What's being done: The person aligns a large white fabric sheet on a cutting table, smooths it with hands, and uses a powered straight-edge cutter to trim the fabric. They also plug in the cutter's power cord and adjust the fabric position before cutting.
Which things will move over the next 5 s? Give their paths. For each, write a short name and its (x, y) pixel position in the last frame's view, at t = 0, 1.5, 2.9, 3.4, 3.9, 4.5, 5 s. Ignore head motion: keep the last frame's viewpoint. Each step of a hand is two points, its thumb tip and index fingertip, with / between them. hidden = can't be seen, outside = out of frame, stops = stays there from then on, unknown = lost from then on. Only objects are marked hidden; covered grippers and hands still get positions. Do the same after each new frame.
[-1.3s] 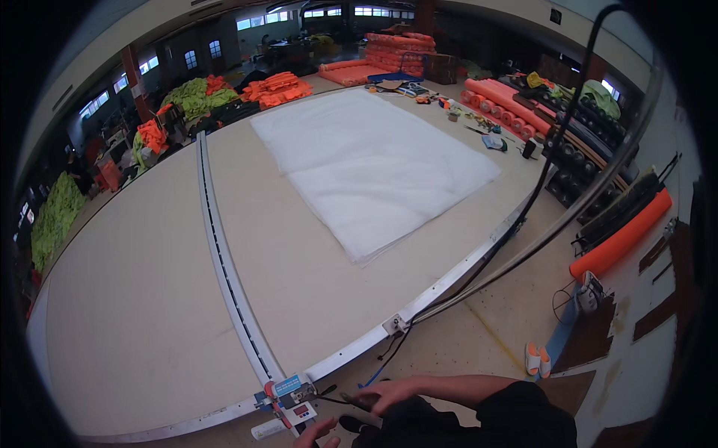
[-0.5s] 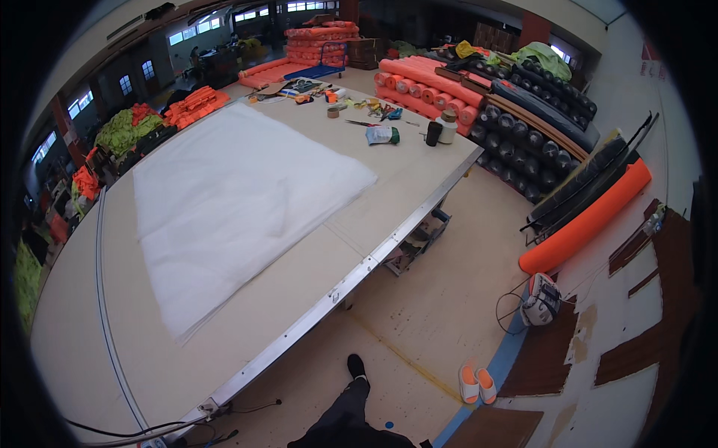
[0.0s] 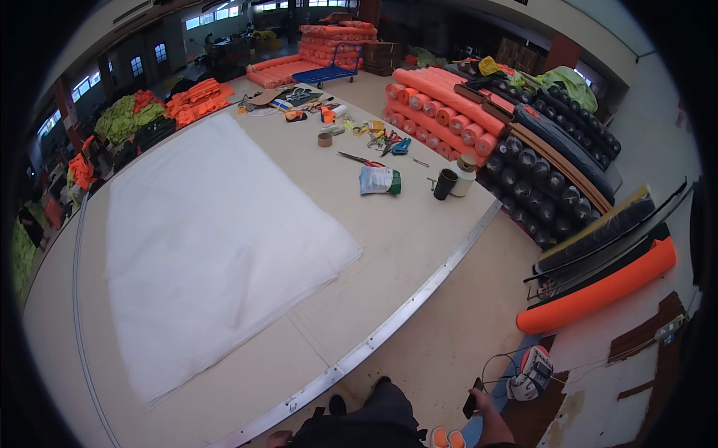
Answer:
black smartphone: (473, 398) (466, 223) (466, 223) hidden hidden hidden hidden
large sheer white fabric sheet: (213, 246) (213, 246) (175, 261) (174, 248) (174, 248) (174, 248) (50, 340)
left hand: (288, 441)/(290, 435) outside outside unknown
right hand: (470, 390)/(473, 396) (276, 295)/(273, 286) (152, 402)/(151, 398) unknown

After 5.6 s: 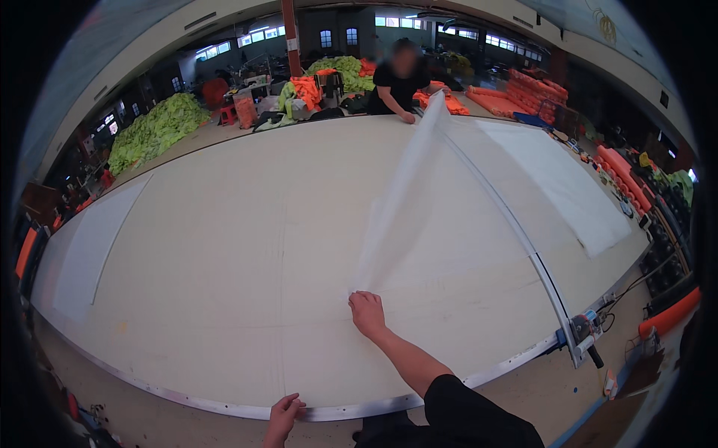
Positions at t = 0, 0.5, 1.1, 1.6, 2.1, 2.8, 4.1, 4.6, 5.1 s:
large sheer white fabric sheet: (505, 190) (431, 196) (423, 218) (434, 222) (363, 237) (181, 214) (214, 218) (231, 230) (214, 236)
left hand: (297, 400)/(298, 395) (281, 339)/(290, 345) (292, 322)/(298, 327) (231, 317)/(240, 320) (196, 324)/(199, 329) (128, 300)/(128, 302) (157, 328)/(158, 330) (156, 330)/(158, 332) (140, 321)/(142, 324)
right hand: (353, 303)/(353, 300) (307, 312)/(307, 304) (292, 351)/(294, 340) (321, 424)/(325, 414) (301, 411)/(306, 401) (214, 292)/(221, 306) (300, 278)/(301, 282) (302, 360)/(309, 361) (272, 343)/(274, 345)

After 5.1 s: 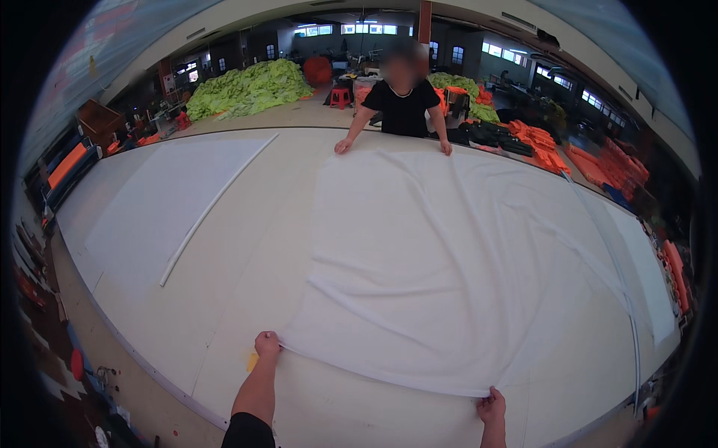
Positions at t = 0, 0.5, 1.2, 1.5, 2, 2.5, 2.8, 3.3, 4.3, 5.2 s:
large sheer white fabric sheet: (460, 263) (446, 249) (401, 277) (394, 278) (393, 281) (393, 285) (390, 286) (408, 261) (418, 261) (419, 261)
left hand: (271, 331)/(273, 334) (268, 327)/(269, 330) (269, 347)/(264, 347) (267, 350)/(261, 352) (267, 348)/(260, 350) stops
right hand: (493, 387)/(490, 388) (496, 374)/(494, 374) (504, 368)/(500, 371) (494, 372)/(496, 370) (492, 369)/(496, 369) (492, 370)/(495, 374) (491, 369)/(495, 374) (488, 373)/(495, 379) (486, 377)/(492, 381) (489, 380)/(492, 385)

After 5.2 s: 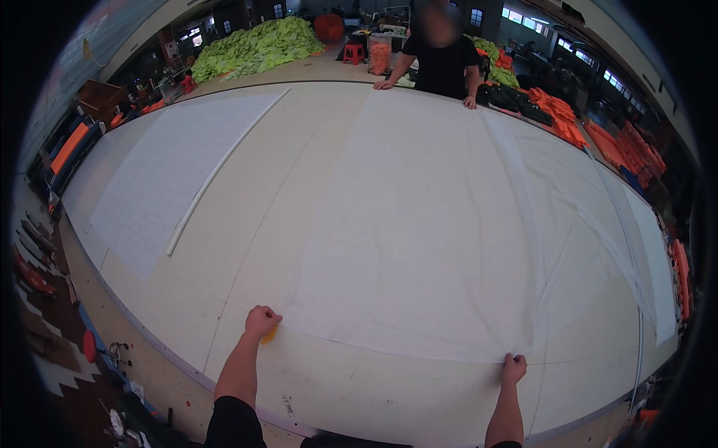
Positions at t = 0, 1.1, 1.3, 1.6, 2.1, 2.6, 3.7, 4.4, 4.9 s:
large sheer white fabric sheet: (449, 224) (424, 240) (422, 241) (424, 239) (430, 232) (445, 225) (432, 246) (424, 241) (431, 230)
left hand: (281, 318)/(272, 320) (275, 315)/(267, 318) (276, 316)/(269, 319) (274, 311)/(269, 314) (279, 311)/(274, 298) (308, 307)/(292, 288) (329, 335)/(315, 316) stops

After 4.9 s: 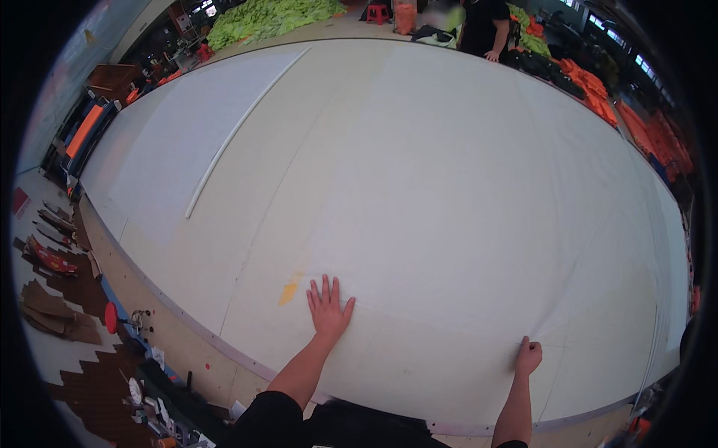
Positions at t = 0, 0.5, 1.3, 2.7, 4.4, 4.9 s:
large sheer white fabric sheet: (460, 190) (482, 185) (482, 185) (482, 185) (448, 183) (443, 200)
left hand: (350, 300)/(333, 280) (345, 298)/(331, 279) (343, 303)/(328, 282) (344, 305)/(333, 282) (311, 289)/(310, 273) (301, 275)/(307, 256)
right hand: (527, 336)/(527, 347) (473, 299)/(486, 287) (509, 240)/(522, 228) (556, 265)/(570, 258) (373, 323)/(382, 302) (308, 307)/(309, 285)

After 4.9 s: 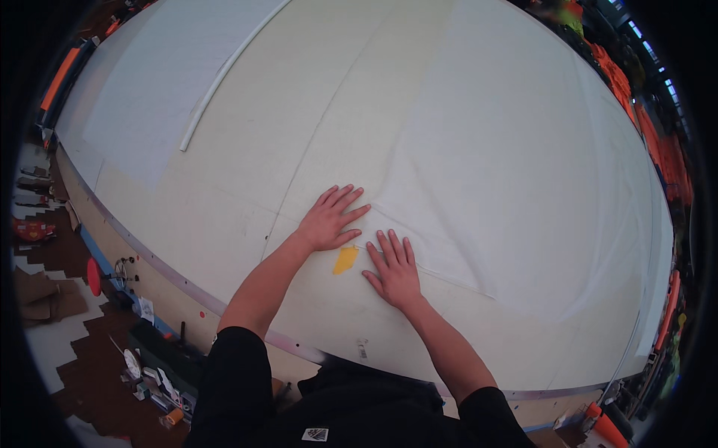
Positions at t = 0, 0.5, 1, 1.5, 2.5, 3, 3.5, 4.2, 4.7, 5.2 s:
large sheer white fabric sheet: (510, 162) (541, 149) stops
long white rod: (226, 67) (226, 67) (226, 67) (226, 67) (226, 67) (226, 67) (226, 67) (218, 19) (364, 58) (527, 115)
left hand: (359, 231)/(369, 206) (359, 237)/(366, 205) (358, 236)/(366, 201) (354, 225)/(362, 199) (357, 222)/(355, 196) (300, 259)/(289, 241) (214, 187)/(205, 175) (221, 146)/(220, 140) (334, 236)/(336, 220) (367, 223)/(363, 196)
right hand: (367, 272)/(371, 245) (367, 271)/(369, 243) (368, 271)/(370, 244) (367, 270)/(369, 245) (367, 273)/(372, 246) (433, 348)/(447, 332) (440, 353)/(457, 344) (375, 314)/(392, 304) (388, 233)/(385, 243) (499, 247)/(485, 252)

